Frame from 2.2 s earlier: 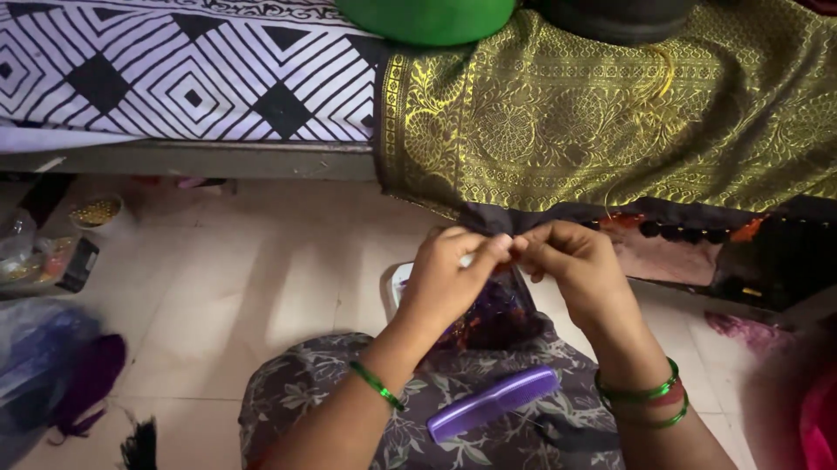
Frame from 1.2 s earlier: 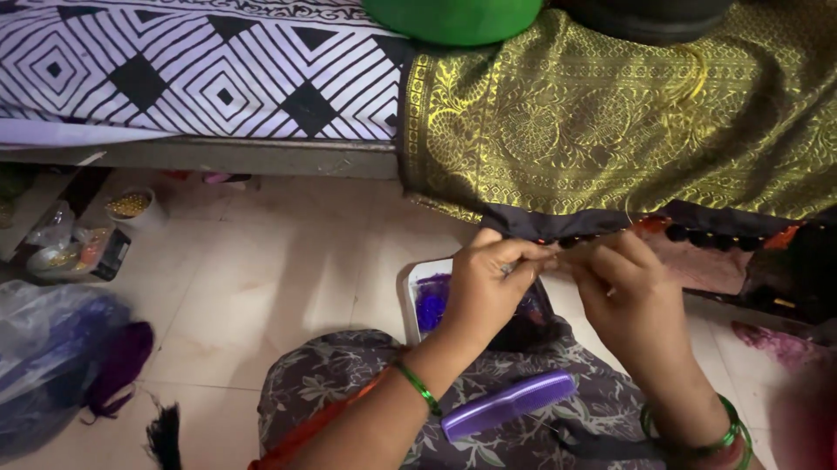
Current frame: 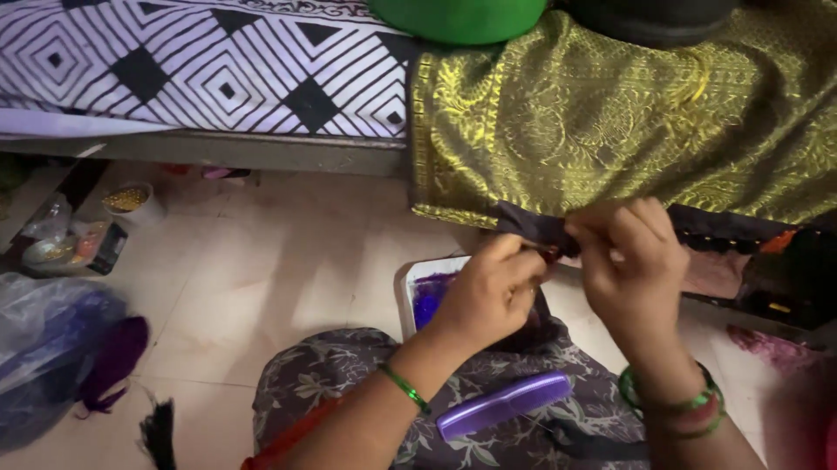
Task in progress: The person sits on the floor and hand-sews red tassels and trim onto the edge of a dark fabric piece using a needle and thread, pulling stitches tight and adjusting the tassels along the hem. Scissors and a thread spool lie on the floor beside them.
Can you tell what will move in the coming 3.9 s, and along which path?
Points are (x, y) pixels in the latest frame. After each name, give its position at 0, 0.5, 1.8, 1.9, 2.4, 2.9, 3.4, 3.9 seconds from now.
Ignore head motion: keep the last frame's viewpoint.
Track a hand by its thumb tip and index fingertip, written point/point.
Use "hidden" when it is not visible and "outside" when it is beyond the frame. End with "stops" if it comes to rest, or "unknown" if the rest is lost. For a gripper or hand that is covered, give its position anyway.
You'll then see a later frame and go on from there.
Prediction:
dark saree with gold brocade: (612, 121) (600, 125) stops
small red tassel: (549, 255) (532, 254) hidden hidden hidden hidden hidden (519, 253)
left hand: (528, 279)/(541, 269) (530, 273)/(516, 266) (541, 261)/(534, 260) (540, 265)/(535, 255) (523, 248)/(522, 249) (514, 251)/(515, 250) (526, 257)/(518, 253) (507, 245)/(504, 245)
right hand: (578, 223)/(579, 222) (550, 260)/(546, 256) (551, 277)/(550, 263) (555, 276)/(555, 264) (539, 250)/(546, 228) (527, 254)/(524, 242) (543, 252)/(540, 234) (527, 245)/(532, 208)

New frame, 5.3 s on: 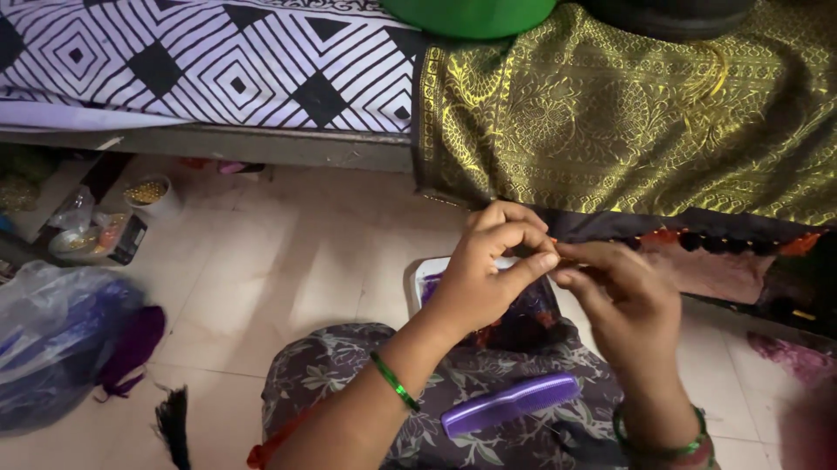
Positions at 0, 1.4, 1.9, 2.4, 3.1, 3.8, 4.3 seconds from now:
dark saree with gold brocade: (617, 120) (639, 121) (669, 136) (704, 131) (683, 133) stops
black-handled scissors: hidden hidden hidden (693, 427) (649, 388) (714, 338) (664, 308)
small red tassel: (552, 244) (552, 248) (563, 261) (570, 251) (532, 257) (548, 245) (543, 248)
left hand: (552, 260)/(545, 254) (548, 273)/(541, 275) (559, 285)/(552, 282) (544, 262)/(541, 262) (508, 249)/(507, 229) (552, 236)/(556, 243) (536, 261)/(544, 263)

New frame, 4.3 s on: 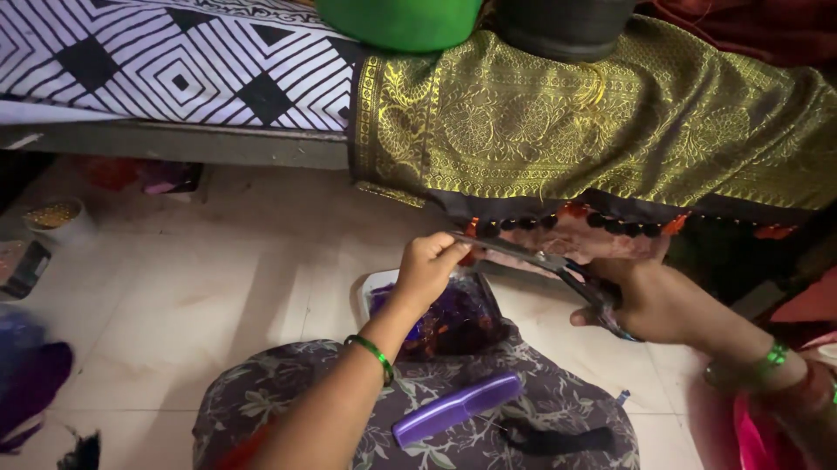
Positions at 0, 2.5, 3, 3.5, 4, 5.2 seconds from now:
dark saree with gold brocade: (560, 133) (551, 126) (563, 128) (577, 132) (571, 125) (551, 124)
black-handled scissors: (560, 268) hidden hidden hidden (576, 323) hidden
left hand: (465, 245)/(473, 248) (456, 200)/(468, 220) (466, 215)/(472, 220) (483, 223)/(486, 210) (476, 227)/(480, 216) (466, 221)/(470, 224)

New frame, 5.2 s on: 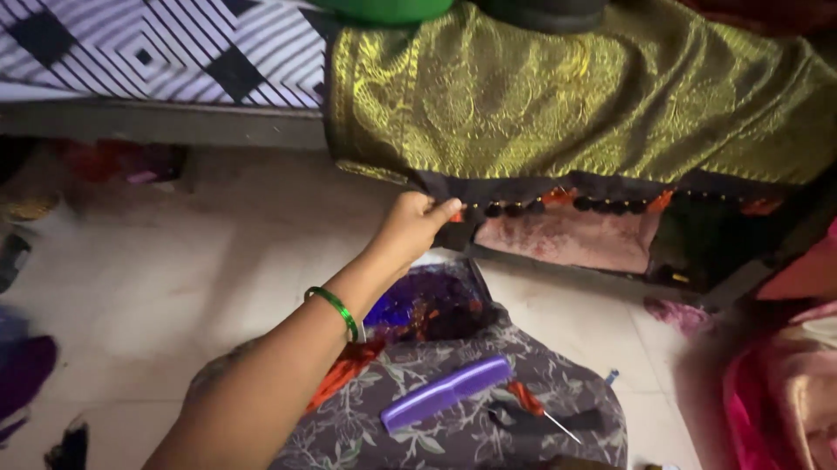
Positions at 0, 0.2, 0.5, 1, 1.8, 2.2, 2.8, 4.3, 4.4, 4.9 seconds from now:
long red thread skein: (343, 372) (343, 372) (343, 372) (284, 413) (410, 385) (373, 357) (391, 356) (386, 406) (393, 402) (395, 393)
left hand: (459, 208)/(463, 211) (465, 208)/(468, 220) (413, 257)/(415, 261) (262, 443)/(226, 415) (397, 416)/(391, 382) (381, 349)/(391, 324) (413, 377)/(405, 358) (412, 374)/(409, 365) (404, 361)/(406, 358) (401, 357)/(413, 361)

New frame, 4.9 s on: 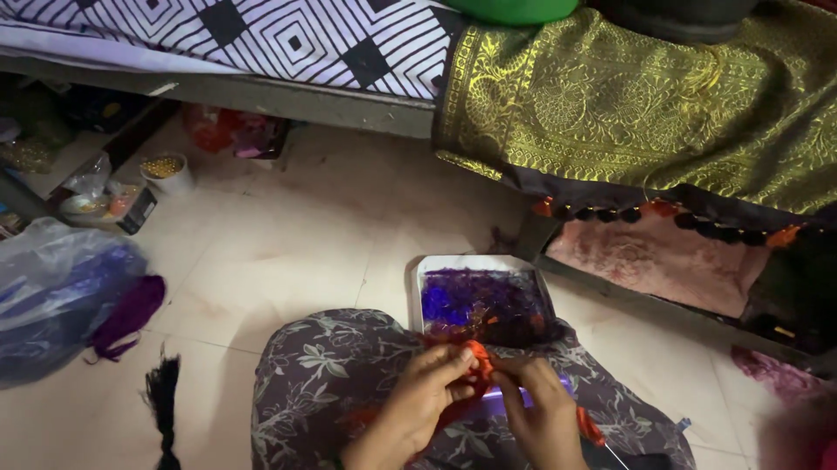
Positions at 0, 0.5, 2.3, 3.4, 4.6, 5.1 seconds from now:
long red thread skein: (471, 381) (479, 386) (436, 335) (489, 285) (352, 269) (469, 297)
left hand: (465, 353)/(475, 360) (459, 352)/(468, 365) (382, 237)/(386, 250) (469, 272)/(467, 279) (331, 185)/(329, 188) (431, 279)/(424, 277)

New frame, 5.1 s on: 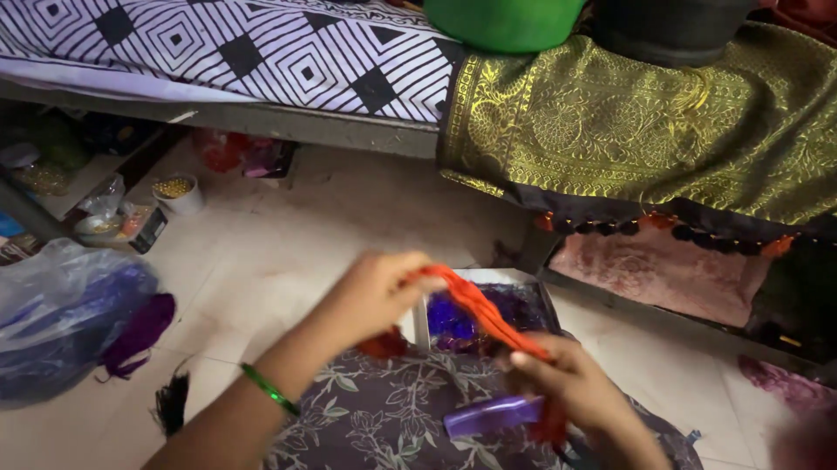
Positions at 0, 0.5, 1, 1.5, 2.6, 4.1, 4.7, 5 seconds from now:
long red thread skein: (477, 307) (509, 289) (455, 376) (511, 369) (445, 252) (475, 273) (445, 302) (468, 284)
left hand: (442, 289)/(435, 288) (291, 281)/(305, 267) (269, 378)/(278, 329) (444, 348)/(436, 360) (491, 202)/(471, 192) (437, 238)/(432, 235) (480, 295)/(478, 290) (436, 233)/(436, 223)
right hand: (515, 357)/(499, 359) (769, 295)/(736, 327) (627, 331)/(616, 361) (710, 328)/(690, 357) (452, 253)/(458, 234) (598, 289)/(590, 294) (492, 312)/(482, 290) (556, 316)/(549, 318)

